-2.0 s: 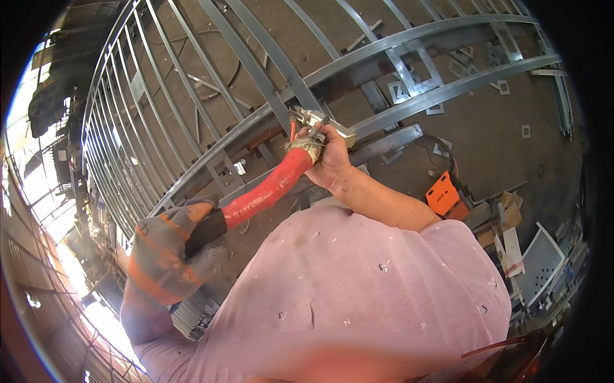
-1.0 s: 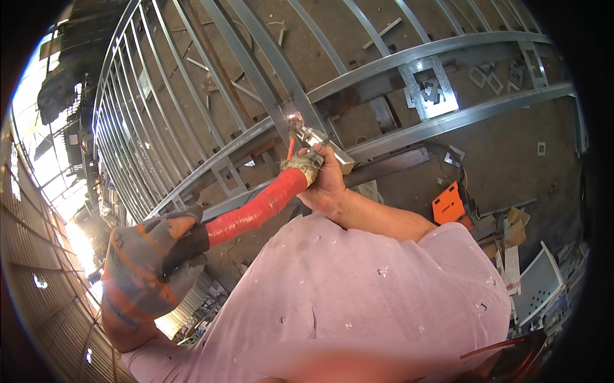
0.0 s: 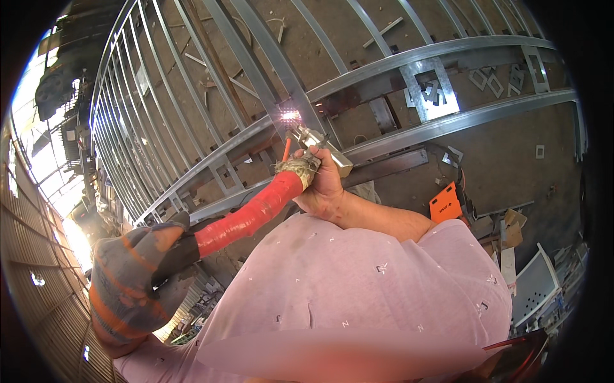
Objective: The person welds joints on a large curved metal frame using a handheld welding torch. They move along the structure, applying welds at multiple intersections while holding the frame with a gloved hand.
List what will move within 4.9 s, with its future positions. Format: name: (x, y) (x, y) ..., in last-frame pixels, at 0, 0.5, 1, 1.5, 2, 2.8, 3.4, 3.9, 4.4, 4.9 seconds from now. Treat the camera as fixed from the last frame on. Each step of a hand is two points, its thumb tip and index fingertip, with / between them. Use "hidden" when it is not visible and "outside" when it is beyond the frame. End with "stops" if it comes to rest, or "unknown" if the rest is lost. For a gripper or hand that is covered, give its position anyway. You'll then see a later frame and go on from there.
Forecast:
handheld welding torch with red-wrapped cable: (315, 149) (314, 152) (312, 155) (292, 160) (324, 158) (407, 254) (377, 225) (377, 222) stops
left hand: (181, 281)/(181, 232) (178, 287)/(181, 242) (177, 289)/(178, 245) (180, 317)/(172, 282) (230, 288)/(223, 270) (314, 242)/(325, 223) (227, 179)/(217, 173) (223, 182)/(213, 176) stops
right hand: (308, 147)/(304, 151) (307, 149)/(303, 154) (308, 151)/(306, 155) (291, 154)/(272, 157) (310, 174)/(296, 167) (341, 279)/(350, 251) (374, 235)/(375, 225) (374, 231)/(374, 220) (374, 229)/(376, 220) (372, 222)/(376, 221)

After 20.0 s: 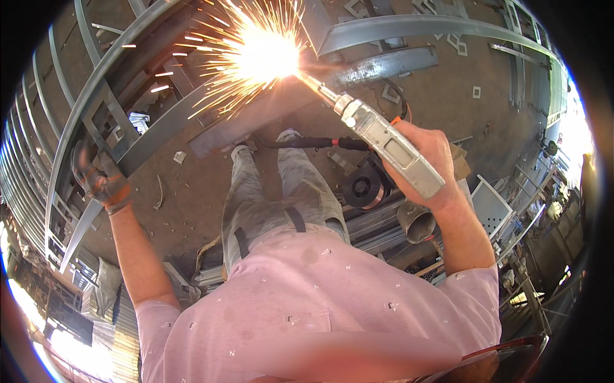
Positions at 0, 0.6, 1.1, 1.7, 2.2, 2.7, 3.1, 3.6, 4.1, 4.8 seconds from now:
handheld welding torch with red-wrapped cable: (390, 146) (390, 143) (391, 142) (397, 149) (391, 147) (390, 148) (390, 148) (391, 148) (418, 163) (406, 183)
left hand: (101, 151)/(87, 145) (101, 151)/(89, 144) (101, 151)/(89, 143) (101, 150)/(89, 143) (101, 151)/(86, 141) (100, 153)/(85, 144) (100, 152)/(87, 143) (99, 152)/(87, 143) (106, 144)/(95, 139) (125, 136)/(107, 130)
right hand: (385, 152)/(385, 143) (383, 151)/(384, 141) (383, 149)/(387, 142) (387, 156)/(386, 141) (382, 160)/(386, 148) (382, 157)/(384, 145) (383, 157)/(382, 143) (383, 156)/(380, 141) (400, 173)/(401, 157) (378, 187)/(389, 175)

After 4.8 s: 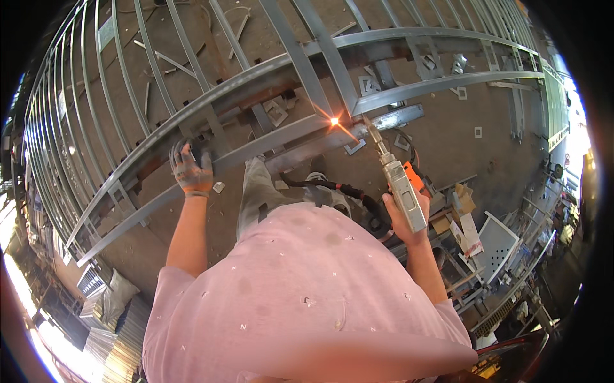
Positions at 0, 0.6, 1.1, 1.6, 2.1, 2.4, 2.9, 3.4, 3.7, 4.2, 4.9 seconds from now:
handheld welding torch with red-wrapped cable: (403, 191) (348, 172) (310, 150) (299, 153) (290, 151) (283, 152) (278, 148) (277, 146) (277, 148) (280, 150) (297, 143)
left hand: (203, 152)/(191, 143) (230, 178)/(229, 153) (302, 210)/(316, 194) (297, 223)/(314, 211) (291, 218)/(313, 206) (288, 221)/(309, 211) (286, 222)/(307, 213) (287, 225)/(308, 216) (288, 226)/(309, 219) (290, 229)/(312, 223) (302, 233)/(321, 226)
right hand: (386, 195)/(392, 187) (329, 174)/(339, 170) (279, 142)/(293, 140) (272, 154)/(292, 131) (275, 156)/(294, 133) (271, 156)/(290, 132) (269, 151)/(287, 129) (268, 147)/(287, 128) (268, 148)/(286, 129) (271, 152)/(289, 133) (282, 161)/(297, 141)

